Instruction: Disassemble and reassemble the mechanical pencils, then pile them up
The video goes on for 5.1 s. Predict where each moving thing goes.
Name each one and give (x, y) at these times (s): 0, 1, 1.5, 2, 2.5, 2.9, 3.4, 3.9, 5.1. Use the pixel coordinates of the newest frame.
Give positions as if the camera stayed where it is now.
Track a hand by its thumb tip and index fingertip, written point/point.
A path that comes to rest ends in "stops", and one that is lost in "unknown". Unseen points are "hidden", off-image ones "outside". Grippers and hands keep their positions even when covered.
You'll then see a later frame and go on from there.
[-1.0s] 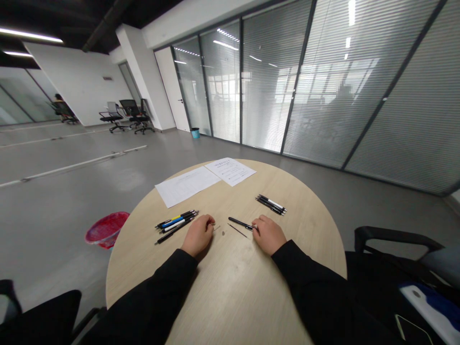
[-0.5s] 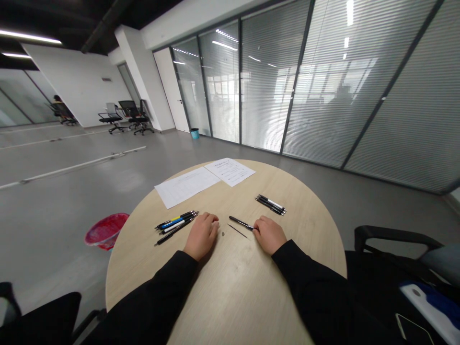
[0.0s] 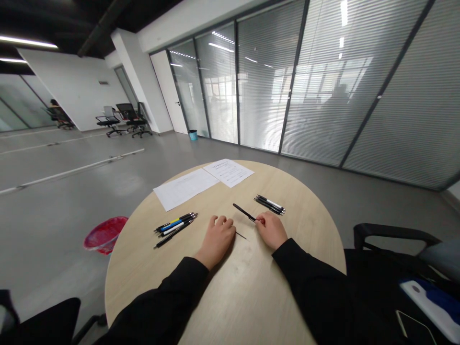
black mechanical pencil: (247, 214) (249, 209) (246, 213) (245, 214) (243, 220) (240, 220) stops
thin pencil refill: (240, 235) (228, 208) (218, 212) (219, 212) (221, 217) (221, 219) hidden hidden hidden
left hand: (231, 230)/(234, 234) (221, 218)/(224, 217) (211, 217)/(216, 217) (211, 218)/(216, 217) (211, 218)/(216, 218) (222, 225)/(225, 216) (220, 221)/(220, 224) (219, 221)/(220, 219) (217, 225)/(218, 228)
right hand: (258, 221)/(256, 223) (258, 218)/(257, 218) (257, 220)/(255, 222) (257, 221)/(254, 222) (257, 222)/(254, 224) (254, 223)/(252, 226) (253, 224)/(251, 226) (252, 226)/(248, 228) (252, 227)/(248, 228)

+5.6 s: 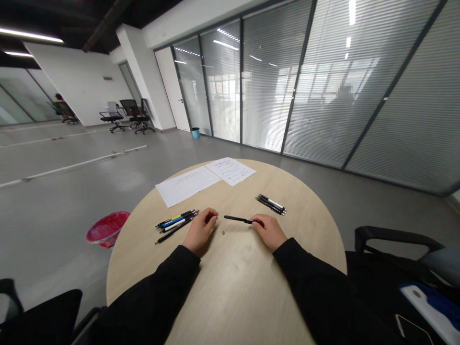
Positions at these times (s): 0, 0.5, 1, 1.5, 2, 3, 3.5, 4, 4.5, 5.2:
left hand: (217, 217)/(218, 217) (218, 218)/(220, 219) (220, 219)/(221, 221) (221, 220)/(221, 221) (221, 219)/(221, 220) (221, 219)/(221, 216) (223, 220)/(222, 221) (224, 220)/(221, 222) (225, 221)/(222, 223) (228, 230)/(220, 234)

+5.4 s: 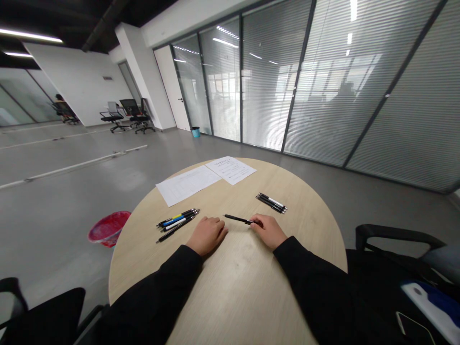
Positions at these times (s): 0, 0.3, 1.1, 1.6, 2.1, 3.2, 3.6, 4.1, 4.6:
left hand: (228, 229)/(221, 234) (225, 223)/(220, 232) (219, 212)/(213, 227) (222, 214)/(215, 229) (223, 215)/(216, 230) (225, 221)/(222, 224) (224, 219)/(222, 221) (224, 219)/(219, 225) (224, 216)/(218, 231)

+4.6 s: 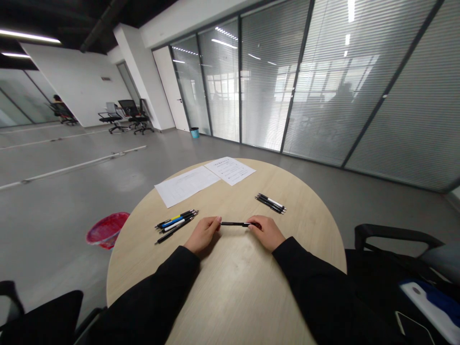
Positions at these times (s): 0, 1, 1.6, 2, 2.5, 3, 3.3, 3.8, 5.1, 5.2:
black mechanical pencil: (238, 224) (239, 223) (239, 223) (239, 223) (237, 224) (232, 226) (230, 226) (230, 228) stops
left hand: (223, 217)/(217, 232) (224, 223)/(221, 223) (224, 219)/(217, 230) (222, 218)/(218, 228) (223, 219)/(216, 230) (221, 215)/(216, 222) (224, 215)/(226, 217) (230, 219)/(232, 220) stops
right hand: (250, 226)/(246, 227) (250, 226)/(246, 226) (250, 226)/(246, 227) (250, 226)/(246, 227) (249, 228)/(245, 229) (242, 237)/(239, 235) (238, 241)/(230, 225) (234, 253)/(227, 249) stops

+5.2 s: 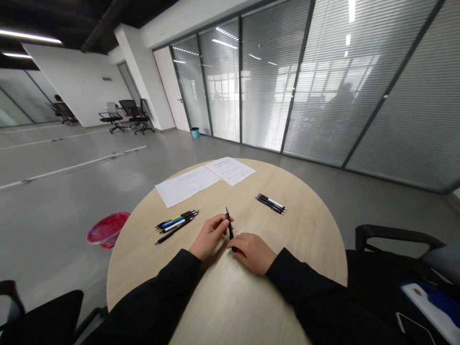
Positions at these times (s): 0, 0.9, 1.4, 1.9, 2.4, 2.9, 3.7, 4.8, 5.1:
black mechanical pencil: (231, 230) (230, 229) (230, 229) (228, 229) (230, 223) (236, 219) (242, 222) (267, 206) (268, 207)
left hand: (231, 221)/(234, 224) (230, 221)/(233, 223) (230, 220)/(233, 223) (227, 218)/(228, 222) (220, 215)/(220, 217) (221, 217)/(219, 218) (224, 221)/(221, 224) stops
right hand: (234, 254)/(228, 250) (232, 254)/(227, 251) (233, 254)/(228, 251) (235, 253)/(228, 248) (244, 234)/(239, 225) (253, 224)/(252, 224) (257, 223)/(256, 224) (280, 216)/(282, 218) (282, 217)/(284, 220)

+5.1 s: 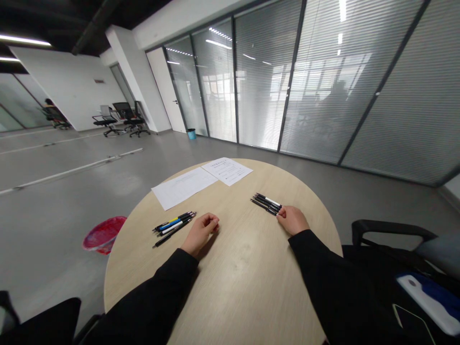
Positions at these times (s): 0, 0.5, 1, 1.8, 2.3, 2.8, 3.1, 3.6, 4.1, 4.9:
black mechanical pencil: (169, 235) (169, 235) (169, 235) (169, 235) (169, 235) (169, 235) (157, 247) hidden hidden (228, 222)
left hand: (221, 220)/(218, 224) (220, 220)/(218, 224) (221, 219)/(218, 225) (220, 220)/(219, 225) (222, 230)/(224, 234) (191, 220)/(190, 221) (190, 222)/(192, 221) (196, 224)/(198, 223) (231, 234)/(235, 234) (217, 218)/(214, 221)
right hand: (280, 216)/(281, 218) (282, 215)/(283, 218) (283, 215)/(282, 218) (287, 213)/(285, 215) (269, 220)/(264, 220) (260, 228)/(256, 229) (259, 228)/(255, 230) (258, 229)/(253, 231) (251, 230)/(243, 226) (240, 223)/(236, 222)

